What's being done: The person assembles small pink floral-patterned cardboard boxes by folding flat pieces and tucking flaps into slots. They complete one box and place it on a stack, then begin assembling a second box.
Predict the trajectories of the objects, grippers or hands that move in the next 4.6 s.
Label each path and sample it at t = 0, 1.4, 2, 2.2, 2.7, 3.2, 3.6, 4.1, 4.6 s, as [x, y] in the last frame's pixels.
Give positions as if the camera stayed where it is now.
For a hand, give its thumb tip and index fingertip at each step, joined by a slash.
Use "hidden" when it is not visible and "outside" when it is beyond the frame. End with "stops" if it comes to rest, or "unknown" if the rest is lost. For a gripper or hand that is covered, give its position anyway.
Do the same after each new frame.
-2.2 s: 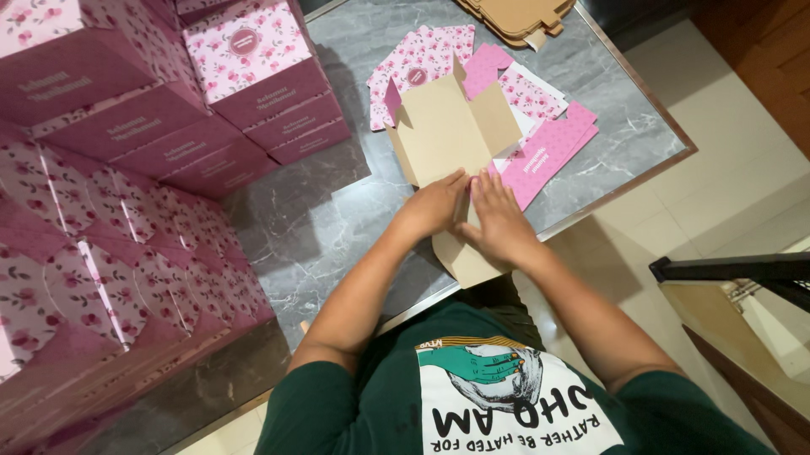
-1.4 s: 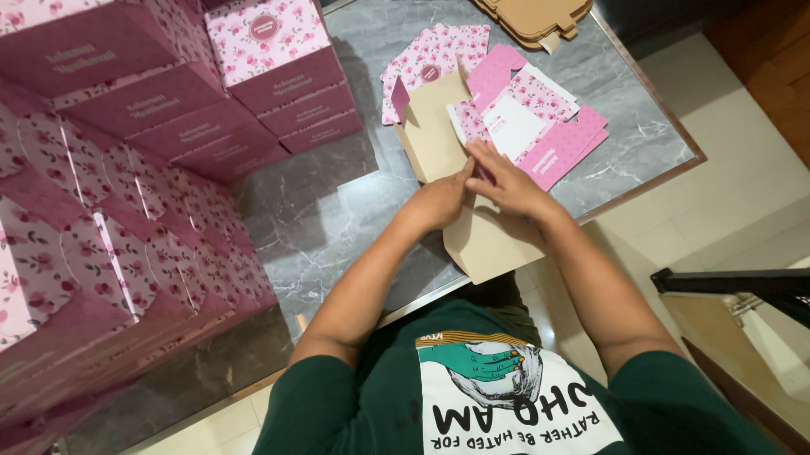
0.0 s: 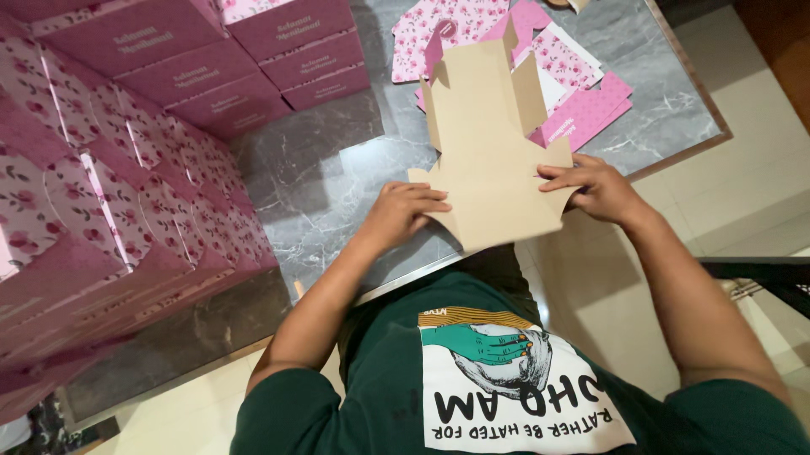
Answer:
pink floral cardboard box: [487, 145] [480, 115] [478, 115] [481, 111] [479, 117] [476, 140] [469, 147] stops
left hand: [426, 219]/[445, 206] [436, 152]/[420, 152] [471, 230]/[472, 173] [473, 237]/[471, 173] [453, 199]/[427, 142] [422, 217]/[439, 213] [413, 211]/[436, 198] [458, 117]/[441, 68] [454, 110]/[428, 43]
right hand: [575, 200]/[543, 186] [489, 202]/[477, 154] [487, 212]/[480, 153] [475, 227]/[476, 160] [534, 168]/[556, 115] [581, 90]/[586, 66] [483, 70]/[478, 34] [498, 76]/[494, 43] [497, 78]/[496, 40]

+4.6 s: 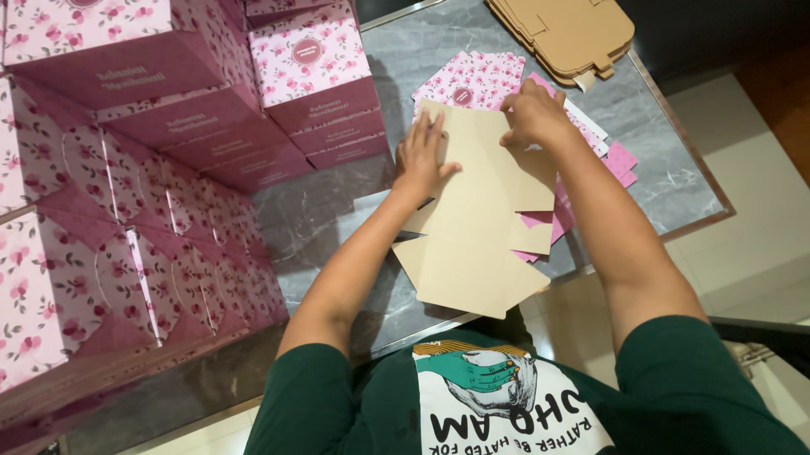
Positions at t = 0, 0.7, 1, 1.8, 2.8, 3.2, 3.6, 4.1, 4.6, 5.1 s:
pink floral cardboard box: [475, 209] [471, 231] [470, 236] [467, 244] [473, 233] [467, 236] [464, 240] [465, 246] [464, 241] [465, 238]
left hand: [461, 171]/[440, 112] [436, 156]/[445, 151] [435, 179]/[452, 155] [433, 186]/[459, 162] [469, 262]/[460, 210] [463, 245]/[462, 220] [454, 352]/[456, 333] [476, 258]/[471, 204] [471, 256]/[472, 204] [452, 238]/[433, 189]
right hand: [503, 146]/[503, 111] [501, 174]/[487, 156] [488, 205]/[485, 172] [471, 220]/[485, 174] [515, 197]/[498, 177] [501, 276]/[482, 250] [501, 288]/[482, 270] [485, 256]/[479, 234] [473, 243]/[480, 197] [483, 225]/[492, 186]

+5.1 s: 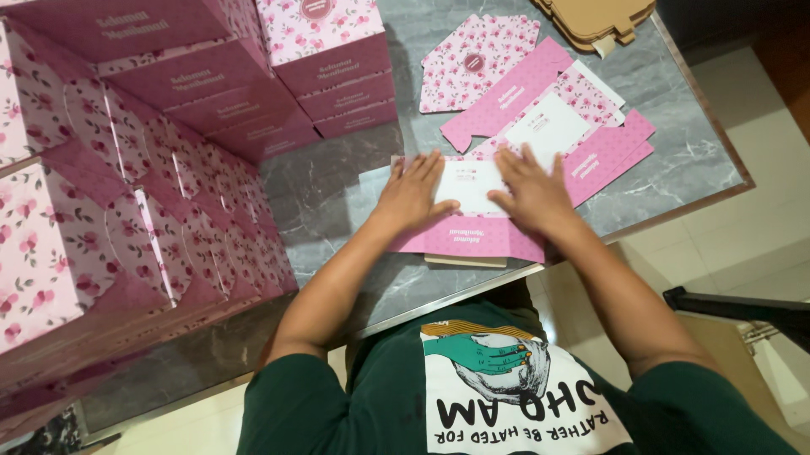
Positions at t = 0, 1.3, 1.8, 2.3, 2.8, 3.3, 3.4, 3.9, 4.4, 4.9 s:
pink floral cardboard box: [471, 209] [481, 178] [521, 135] [489, 149] [499, 151] [495, 143] stops
left hand: [458, 208]/[438, 159] [367, 199]/[355, 160] [437, 219]/[428, 193] [432, 199]/[433, 178] [442, 197]/[443, 168] [471, 178]/[462, 170] [478, 177]/[467, 172] [481, 171]/[472, 180] [482, 172]/[474, 180] [475, 180]/[473, 188]
right hand: [489, 195]/[499, 155] [615, 152]/[605, 137] [565, 200]/[557, 190] [551, 224]/[565, 202] [479, 259]/[470, 245] [515, 223]/[516, 213] [524, 209]/[528, 198] [524, 202]/[530, 192] [518, 204]/[523, 196] [514, 196]/[519, 190]

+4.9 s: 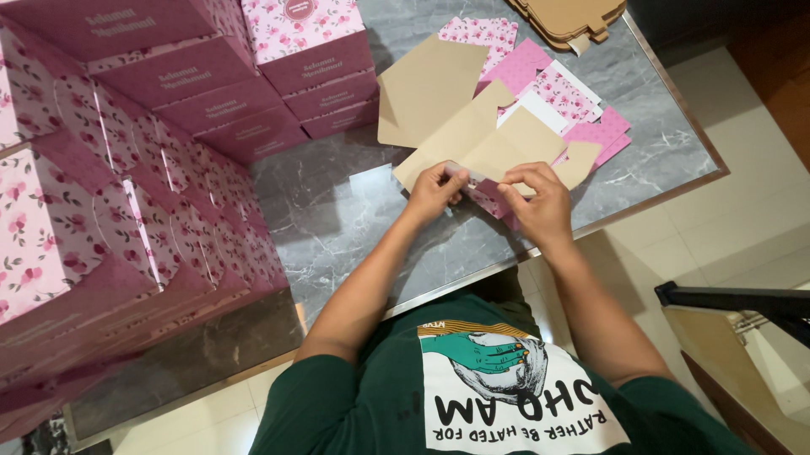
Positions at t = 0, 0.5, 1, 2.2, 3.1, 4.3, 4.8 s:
pink floral cardboard box: [481, 134] [485, 136] [479, 152] [489, 130] [504, 140] [497, 139] [492, 141]
left hand: [465, 173]/[463, 182] [471, 178]/[470, 180] [461, 198]/[457, 205] [507, 155]/[520, 164] [522, 153]/[533, 166] [511, 137]/[519, 141] [516, 142]/[516, 131]
right hand: [502, 185]/[506, 179] [488, 195]/[490, 183] [552, 168]/[579, 137] [523, 204]/[539, 194] [533, 192]/[544, 188] [532, 193]/[546, 195] [540, 184]/[545, 187]

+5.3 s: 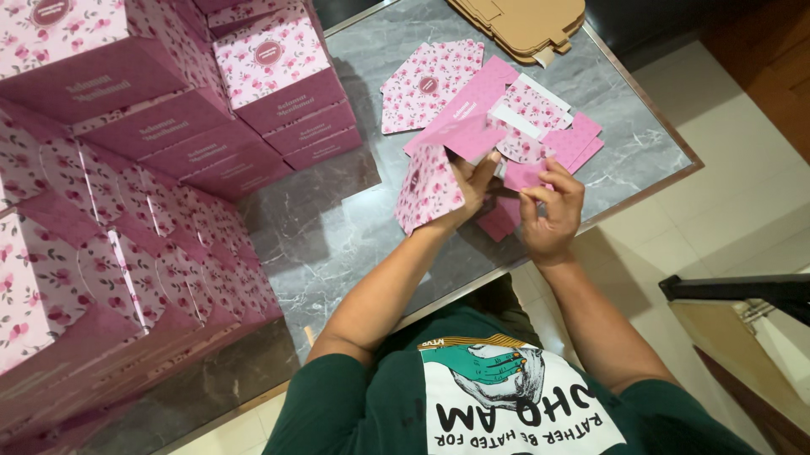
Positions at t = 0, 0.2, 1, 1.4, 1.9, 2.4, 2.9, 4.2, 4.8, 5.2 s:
pink floral cardboard box: [471, 158] [468, 152] [461, 162] [479, 127] [505, 127] [499, 130] [487, 122] [475, 123] stops
left hand: [491, 160]/[492, 158] [501, 160]/[500, 161] [506, 175]/[502, 169] [495, 182]/[495, 170] [471, 181]/[477, 170] [462, 180]/[457, 175] [466, 184]/[465, 177] [468, 177]/[466, 172] [469, 176]/[466, 172] [459, 179]/[458, 174]
right hand: [521, 191]/[529, 192] [518, 188]/[526, 190] [508, 184]/[515, 177] [522, 191]/[516, 181] [553, 172]/[553, 150] [538, 178]/[534, 174] [501, 155]/[513, 166] [480, 150]/[475, 151] [496, 173]/[493, 157] [495, 165]/[489, 157]

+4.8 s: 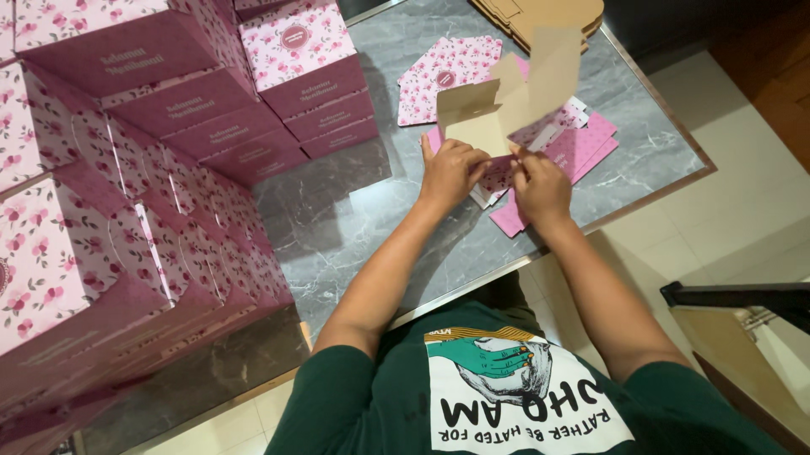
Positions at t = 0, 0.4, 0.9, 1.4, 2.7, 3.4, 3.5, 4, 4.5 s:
pink floral cardboard box: [499, 114] [495, 117] [485, 116] [483, 113] [527, 137] [495, 129] [492, 130] stops
left hand: [486, 166]/[484, 162] [476, 169]/[476, 164] [475, 168]/[483, 157] [478, 160]/[482, 152] [468, 131]/[480, 125] [458, 153]/[471, 141] [458, 155]/[471, 143] [463, 159]/[475, 140] [462, 159]/[476, 147]
right hand: [514, 163]/[512, 147] [514, 156]/[508, 147] [513, 162]/[499, 155] [506, 159]/[500, 149] [480, 205]/[487, 175] [561, 163]/[528, 141] [543, 153]/[537, 142] [524, 153]/[533, 152] [513, 156]/[514, 149]

